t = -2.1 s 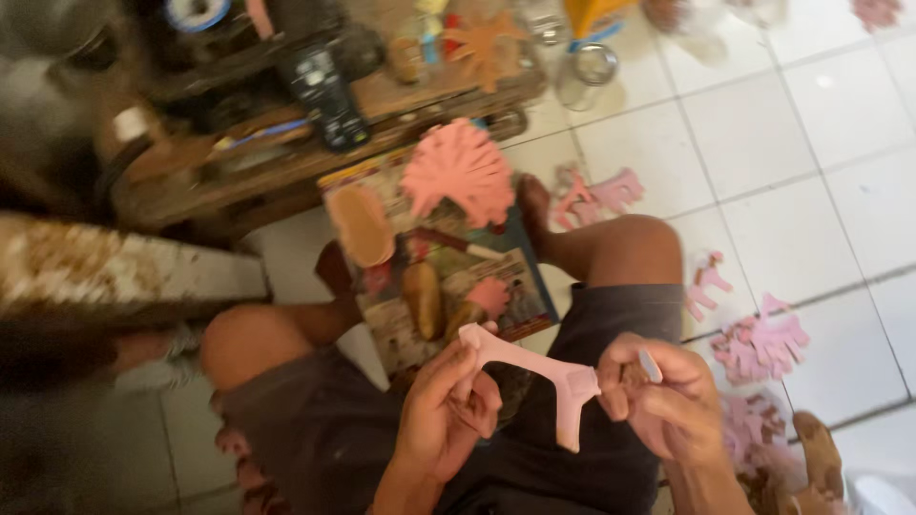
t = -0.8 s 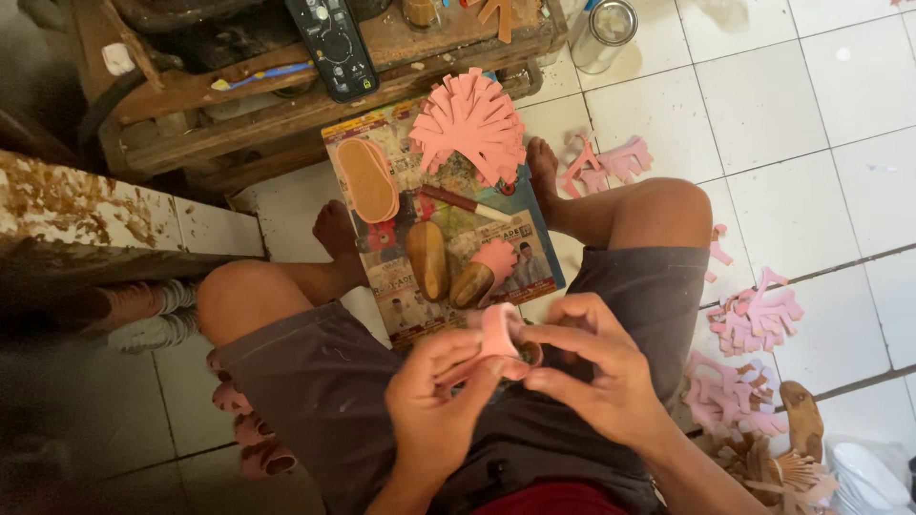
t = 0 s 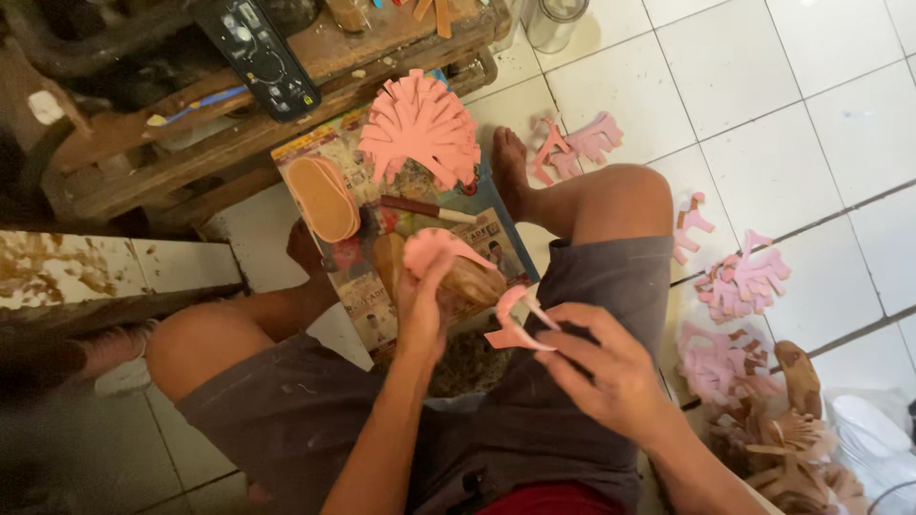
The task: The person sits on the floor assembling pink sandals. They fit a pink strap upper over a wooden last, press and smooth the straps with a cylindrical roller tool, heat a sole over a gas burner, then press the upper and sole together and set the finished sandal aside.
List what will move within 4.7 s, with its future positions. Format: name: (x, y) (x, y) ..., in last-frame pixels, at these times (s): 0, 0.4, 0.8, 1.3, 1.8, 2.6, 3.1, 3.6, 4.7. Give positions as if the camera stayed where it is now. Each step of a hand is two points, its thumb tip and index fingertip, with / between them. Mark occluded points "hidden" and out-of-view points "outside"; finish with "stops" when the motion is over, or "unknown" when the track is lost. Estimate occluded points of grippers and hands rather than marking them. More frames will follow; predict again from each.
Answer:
pink heel strap piece: (515, 319) (490, 321) (492, 326) (475, 330) (466, 355) (451, 344) (461, 346) (479, 292) (306, 357)
wooden last with pink sandal upper: (452, 269) (458, 313) (458, 329) (448, 336) (437, 365) (431, 355) (433, 356) (451, 259) (302, 350)
left hand: (446, 257)/(445, 243) (472, 341)/(464, 283) (470, 350)/(437, 293) (457, 349)/(445, 303) (450, 386)/(420, 334) (440, 370)/(410, 324) (455, 403)/(413, 345) (458, 319)/(449, 306) (305, 358)/(280, 357)
right hand: (544, 354)/(546, 334) (513, 360)/(516, 319) (498, 379)/(509, 332) (497, 374)/(498, 326) (479, 414)/(484, 355) (471, 391)/(473, 335) (476, 384)/(482, 337) (515, 289)/(497, 287) (301, 343)/(303, 331)

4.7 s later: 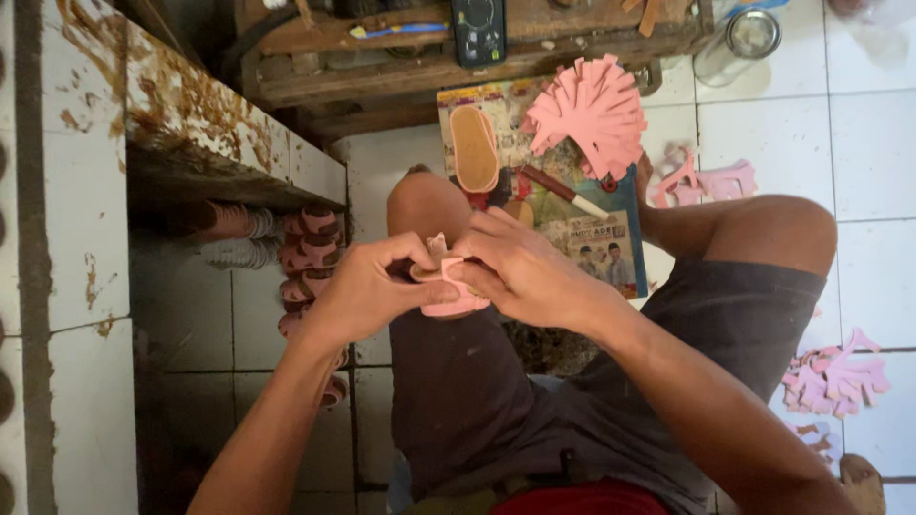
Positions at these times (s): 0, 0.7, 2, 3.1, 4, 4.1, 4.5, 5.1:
pink heel strap piece: (452, 290) (463, 289) (480, 337) (528, 326) (472, 310) (471, 310) (474, 319) (482, 327)
wooden last with pink sandal upper: (449, 283) (453, 281) (501, 321) (530, 277) (481, 295) (477, 295) (477, 307) (493, 311)
left hand: (450, 291)/(428, 282) (462, 298)/(444, 288) (470, 359)/(451, 342) (477, 325)/(540, 307) (469, 324)/(451, 312) (465, 329)/(450, 315) (468, 337)/(452, 322) (479, 332)/(458, 325)
right hand: (456, 277)/(459, 266) (461, 284)/(466, 273) (489, 297)/(477, 275) (509, 236)/(505, 239) (472, 277)/(459, 265) (468, 275)/(459, 264) (496, 299)/(465, 285) (484, 303)/(465, 265)

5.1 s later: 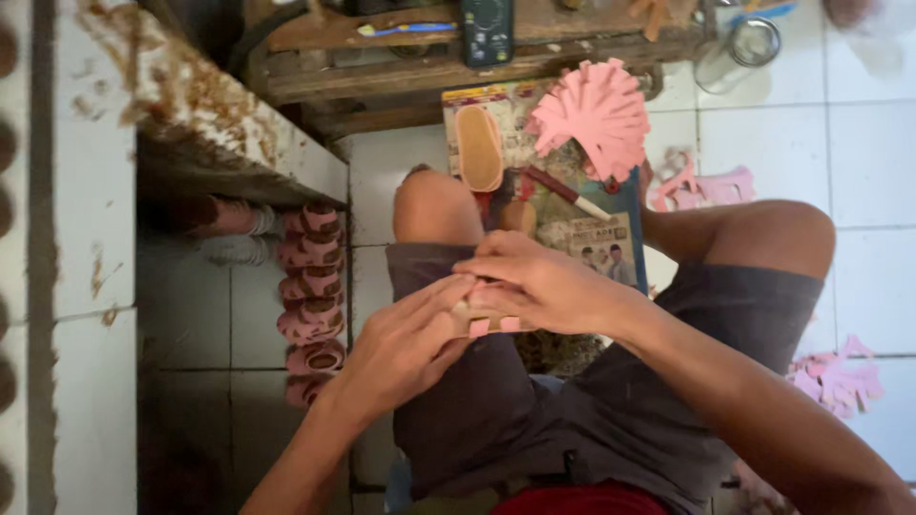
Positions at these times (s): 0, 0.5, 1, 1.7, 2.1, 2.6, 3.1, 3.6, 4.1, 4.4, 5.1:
pink heel strap piece: (478, 326) (507, 278) (522, 300) (556, 400) (555, 445) (554, 449) (546, 436) (444, 338) (420, 278) (417, 284) (432, 292)
wooden last with pink sandal upper: (490, 310) (533, 246) (547, 249) (557, 360) (555, 404) (554, 407) (563, 399) (441, 294) (417, 236) (420, 239) (437, 240)
dark red cylindrical roller tool: (567, 193) (567, 193) (567, 193) (567, 193) (567, 193) (567, 193) (571, 196) (550, 206) (448, 258) (454, 275) (448, 271)
left hand: (475, 331)/(454, 324) (539, 308)/(481, 274) (535, 293)/(513, 222) (541, 347)/(551, 313) (540, 382)/(555, 368) (548, 365)/(557, 368) (537, 343)/(573, 331) (423, 268)/(429, 226) (421, 204)/(398, 166) (427, 208)/(410, 171) (446, 210)/(438, 178)
right hand: (481, 302)/(462, 264) (568, 284)/(549, 225) (557, 289)/(575, 227) (582, 345)/(561, 305) (577, 368)/(546, 346) (576, 364)/(559, 355) (566, 242)/(571, 208) (574, 221)/(569, 216) (489, 283)/(474, 226) (486, 281)/(471, 249) (486, 288)/(475, 256)

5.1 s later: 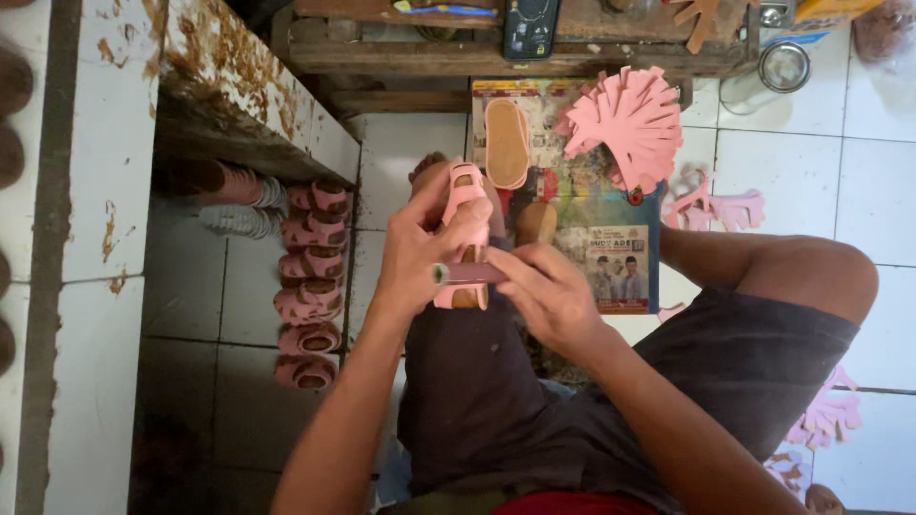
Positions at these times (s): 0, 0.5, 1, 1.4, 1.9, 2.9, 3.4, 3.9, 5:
pink heel strap piece: (452, 290) (453, 280) (461, 285) (462, 283) (460, 285) (451, 305) (457, 309) (458, 306) hidden
wooden last with pink sandal upper: (464, 236) (461, 235) (465, 242) (464, 241) (465, 243) (463, 253) (472, 258) (471, 255) (479, 222)
dark red cylindrical roller tool: (484, 273) (512, 288) (522, 261) (518, 262) (526, 247) (545, 237) (542, 242) (509, 244) (520, 238)
left hand: (479, 206)/(470, 171) (477, 205)/(465, 168) (459, 199)/(464, 176) (456, 197)/(467, 177) (454, 200)/(463, 179) (494, 270)/(496, 203) (499, 276)/(501, 205) (503, 271)/(503, 197) (509, 260)/(502, 173)
right hand: (508, 291)/(503, 257) (523, 297)/(516, 262) (529, 275)/(527, 240) (525, 274)/(524, 238) (532, 266)/(529, 231) (546, 250)/(541, 213) (544, 261)/(541, 222) (529, 265)/(525, 231) (530, 262)/(528, 221)

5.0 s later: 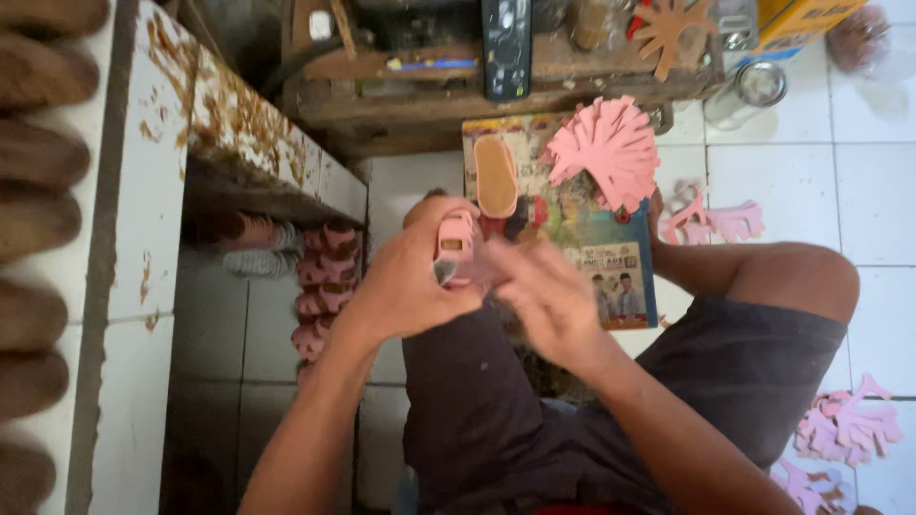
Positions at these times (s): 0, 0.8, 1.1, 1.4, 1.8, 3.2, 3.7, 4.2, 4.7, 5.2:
pink heel strap piece: hidden hidden hidden hidden hidden (528, 263) (456, 251) (468, 247) (454, 244) (432, 235)
wooden last with pink sandal upper: (455, 255) (464, 263) (463, 267) (464, 280) (464, 285) (549, 318) (472, 295) (480, 294) (468, 290) (445, 281)
dark red cylindrical roller tool: (484, 266) (480, 283) (519, 261) (525, 258) (536, 265) (568, 221) (518, 334) (529, 344) (546, 328) (567, 289)
left hand: (485, 287)/(472, 210) (488, 297)/(481, 219) (484, 298)/(474, 216) (490, 302)/(482, 231) (488, 309)/(484, 242) (551, 284)/(493, 224) (460, 257)/(473, 250) (468, 256)/(484, 246) (458, 249)/(476, 247) (426, 248)/(430, 225)
right hand: (507, 288)/(501, 251) (515, 289)/(512, 258) (535, 275)/(530, 240) (535, 274)/(527, 239) (537, 275)/(531, 241) (552, 270)/(560, 238) (533, 347)/(532, 313) (547, 345)/(546, 318) (559, 336)/(553, 303) (579, 303)/(574, 273)

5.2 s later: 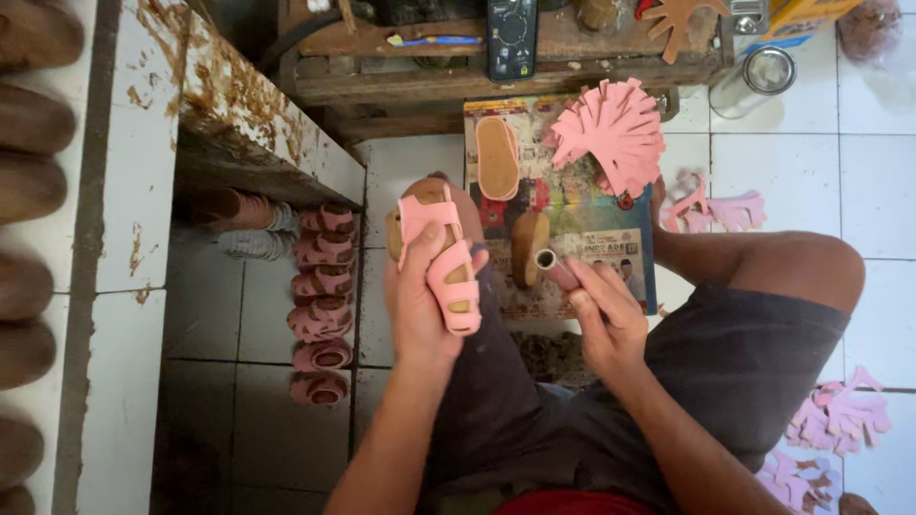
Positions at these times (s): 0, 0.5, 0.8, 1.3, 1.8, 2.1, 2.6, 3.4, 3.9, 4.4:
pink heel strap piece: (426, 216) (423, 220) (430, 224) (431, 223) (444, 228) (443, 231) (452, 233) (448, 231) (452, 234) (445, 242)
wooden last with pink sandal upper: (439, 263) (434, 252) (439, 253) (442, 256) (450, 262) (448, 266) (455, 267) (457, 272) stops
dark red cylindrical roller tool: (564, 275) (496, 289) (477, 299) (513, 278) (503, 277) (518, 258) (475, 284) (473, 253) (515, 235) (575, 243)
left hand: (421, 229)/(425, 205) (426, 221)/(401, 195) (435, 223)/(407, 196) (438, 222)/(414, 196) (443, 225)/(426, 194) (443, 234)/(424, 205) (453, 231)/(437, 200) (450, 237)/(434, 206) (452, 236)/(438, 202) (447, 243)/(437, 212)
right hand: (575, 288)/(571, 258) (510, 292)/(500, 264) (505, 304)/(496, 280) (527, 289)/(517, 261) (523, 287)/(515, 259) (528, 270)/(517, 243) (513, 290)/(503, 260) (513, 263)/(508, 231) (529, 246)/(518, 218) (587, 258)/(576, 237)

